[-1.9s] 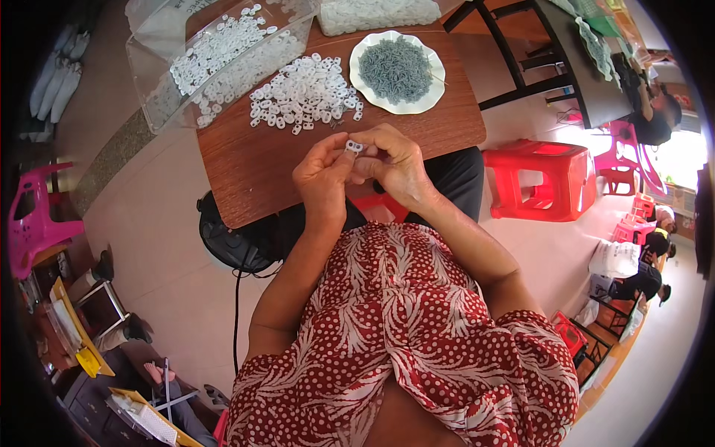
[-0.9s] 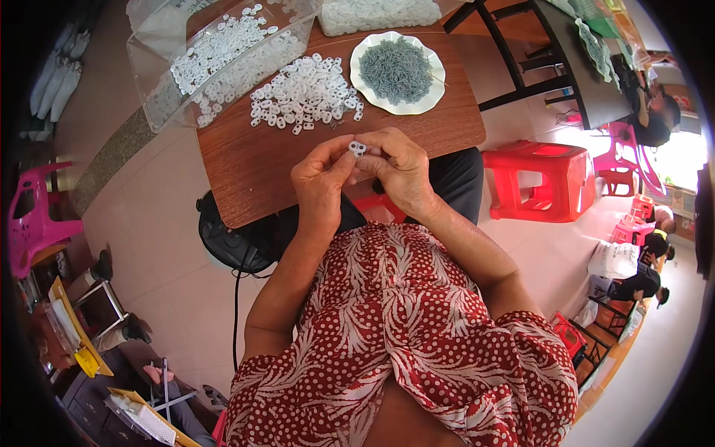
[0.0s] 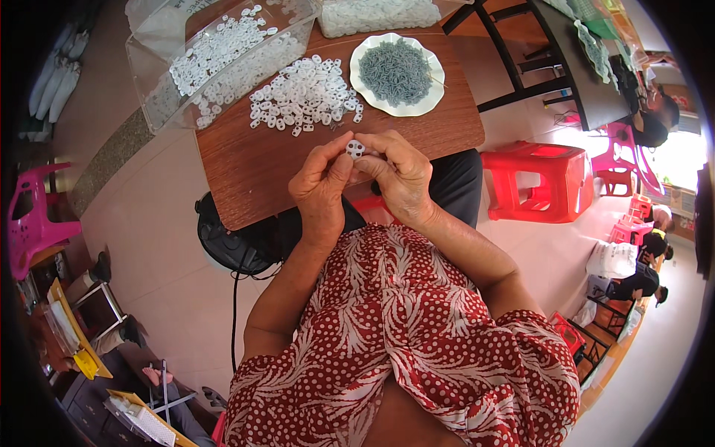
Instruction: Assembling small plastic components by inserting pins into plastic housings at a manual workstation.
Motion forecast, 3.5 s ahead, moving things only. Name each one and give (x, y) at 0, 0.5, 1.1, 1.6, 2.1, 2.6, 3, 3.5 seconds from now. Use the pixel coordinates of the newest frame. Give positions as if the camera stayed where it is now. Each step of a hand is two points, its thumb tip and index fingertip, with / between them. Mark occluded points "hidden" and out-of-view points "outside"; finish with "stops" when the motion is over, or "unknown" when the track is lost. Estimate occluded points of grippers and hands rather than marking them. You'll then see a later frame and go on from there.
white plastic housing assembly: (355, 149) (353, 151) (349, 154) (347, 159) (344, 162) (379, 21) hidden hidden
left hand: (350, 155)/(348, 135) (347, 156)/(345, 139) (340, 161)/(342, 144) (340, 164)/(340, 149) (333, 166)/(338, 153) (299, 136)/(296, 129) (300, 139)/(296, 136) (302, 147)/(298, 144)
right hand: (361, 159)/(360, 137) (356, 160)/(359, 139) (352, 167)/(357, 143) (352, 171)/(355, 150) (348, 168)/(348, 155) (383, 25)/(386, 17) outside (361, 133)/(357, 126)

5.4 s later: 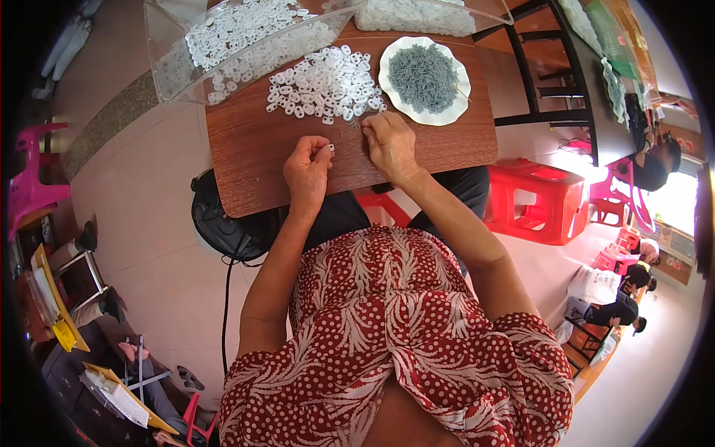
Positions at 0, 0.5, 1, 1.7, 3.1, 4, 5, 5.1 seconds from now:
small white plastic housing: (331, 148) (306, 150) (324, 151) (350, 152) (368, 158) (361, 158) (326, 148) (322, 148)
thin gray pin: hidden hidden (334, 144) (359, 147) (375, 157) (366, 153) hidden hidden
left hand: (327, 147)/(328, 142) (303, 150)/(303, 146) (320, 149)/(320, 142) (351, 148)/(350, 139) (369, 165)/(369, 156) (364, 160)/(368, 157) (325, 147)/(327, 145) (320, 148)/(322, 145)
right hand: (368, 127)/(369, 123) (329, 136)/(334, 132) (344, 147)/(345, 140) (369, 153)/(367, 145) (381, 159)/(381, 149) (371, 156)/(372, 156) (371, 143)/(369, 136) (366, 146)/(364, 138)

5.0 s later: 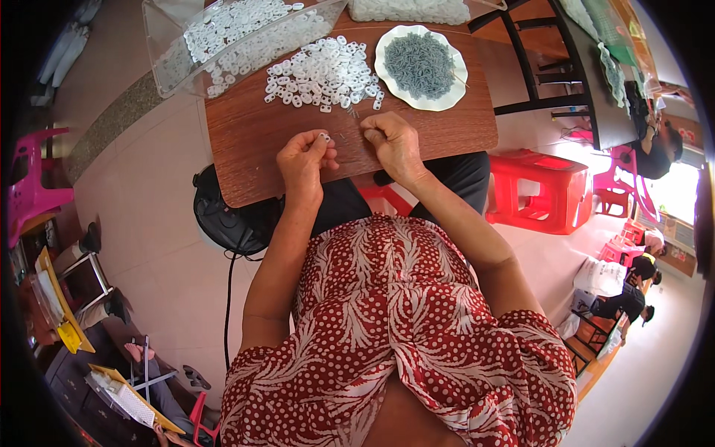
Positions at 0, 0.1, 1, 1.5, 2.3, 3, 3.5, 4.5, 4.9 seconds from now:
small white plastic housing: (324, 136) (320, 137) (350, 139) (372, 140) (372, 144) (366, 139) (362, 141) (352, 139) (350, 142)
thin gray pin: hidden hidden (362, 135) (379, 139) (377, 142) (372, 136) (367, 139) (356, 134) (355, 137)
left hand: (323, 135)/(325, 134) (319, 136)/(321, 133) (347, 136)/(350, 134) (372, 137)/(375, 137) (371, 146)/(371, 142) (364, 139)/(370, 135) (361, 141)/(366, 140) (350, 138)/(353, 134) (352, 141)/(355, 138)
right hand: (370, 130)/(367, 123) (364, 134)/(363, 126) (368, 136)/(367, 131) (387, 138)/(385, 130) (384, 143)/(385, 134) (377, 141)/(375, 132) (371, 143)/(370, 141) (364, 135)/(360, 131) (360, 138)/(359, 141)

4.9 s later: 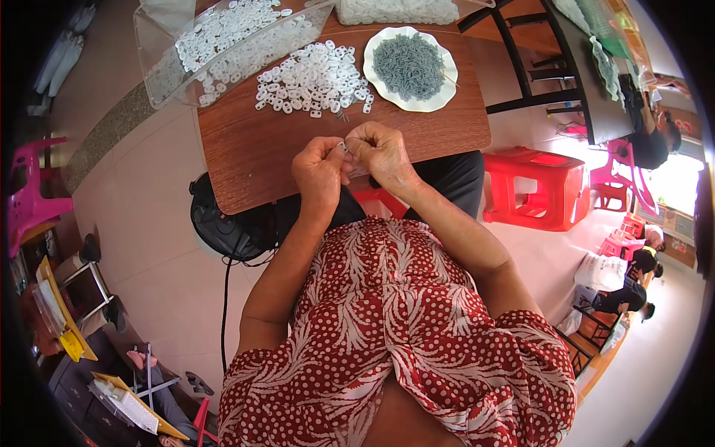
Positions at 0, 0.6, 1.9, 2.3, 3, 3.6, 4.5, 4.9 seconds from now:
small white plastic housing: (341, 146) (314, 141) (289, 125) (325, 117) (359, 135) stops
small white plastic housing: hidden hidden (316, 113) (345, 117) (375, 123) (371, 127) (365, 132) (363, 134)
left hand: (342, 145)/(346, 142) (313, 140)/(317, 137) (288, 125)/(292, 122) (323, 115)/(327, 112) (358, 132)/(359, 128) stops
right hand: (350, 142)/(350, 145) (344, 114)/(344, 112) (324, 116)/(329, 114) (351, 123)/(354, 117) (384, 126)/(375, 113) (377, 133)/(372, 117) (372, 136)/(365, 123) (371, 135)/(365, 124)

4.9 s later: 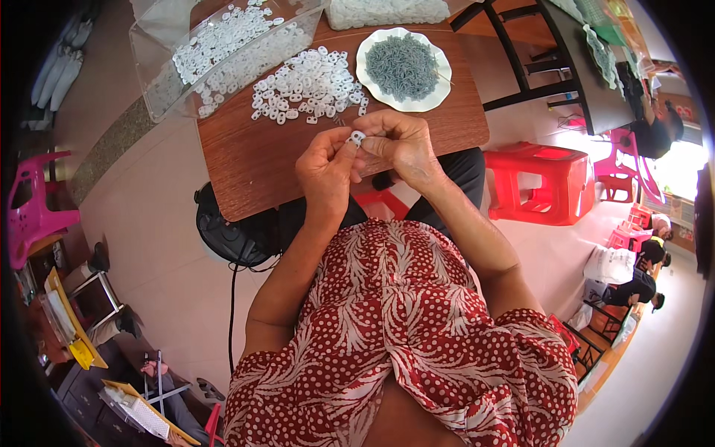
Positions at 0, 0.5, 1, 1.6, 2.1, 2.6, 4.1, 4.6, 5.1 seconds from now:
small white plastic housing: (354, 141) (353, 139) (357, 136) (359, 141) (359, 142) (360, 141) (355, 147) (351, 143) (395, 24)
small white plastic housing: (357, 137) (356, 137) (359, 134) (358, 138) (358, 136) (359, 136) (356, 146) (351, 143) (395, 24)
left hand: (353, 141)/(352, 132) (353, 140)/(353, 129) (352, 139)/(352, 128) (353, 139)/(353, 130) (352, 139)/(351, 128) (353, 142)/(352, 125) (347, 153)/(345, 137) (345, 149)/(344, 134) (300, 136)/(298, 125)
right hand: (366, 138)/(358, 127) (364, 143)/(357, 129) (361, 149)/(360, 126) (361, 151)/(360, 128) (358, 154)/(359, 131) (360, 157)/(362, 127) (361, 153)/(362, 133) (355, 154)/(357, 137) (400, 31)/(400, 20)

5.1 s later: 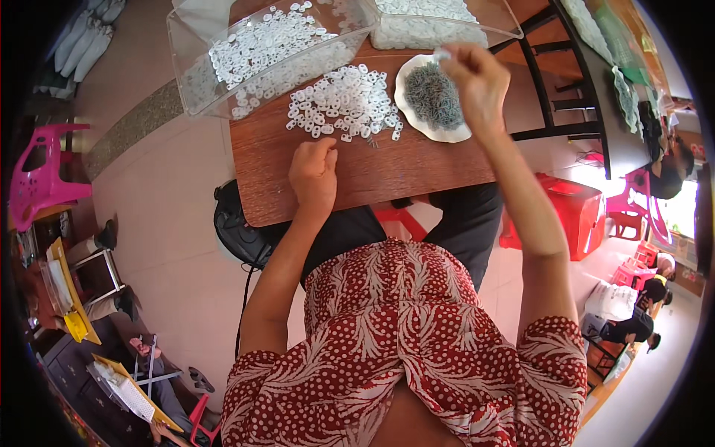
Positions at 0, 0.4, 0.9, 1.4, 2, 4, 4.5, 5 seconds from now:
small white plastic housing: hidden hidden hidden hidden hidden (374, 162) (392, 165) (396, 166)
thin gray pin: hidden hidden hidden hidden hidden (380, 156) (400, 168) hidden
left hand: (334, 151)/(333, 140) (352, 144)/(348, 135) (353, 142)/(344, 141) (348, 142)/(344, 138) (339, 162)/(337, 162) (374, 163)/(375, 157) (392, 164)/(395, 165) (397, 166)/(398, 167)
right hand: (446, 63)/(447, 51) outside (392, 147)/(394, 142) (379, 143)/(385, 142) (385, 146)/(381, 141) (388, 164)/(386, 155) (407, 171)/(408, 154) unknown

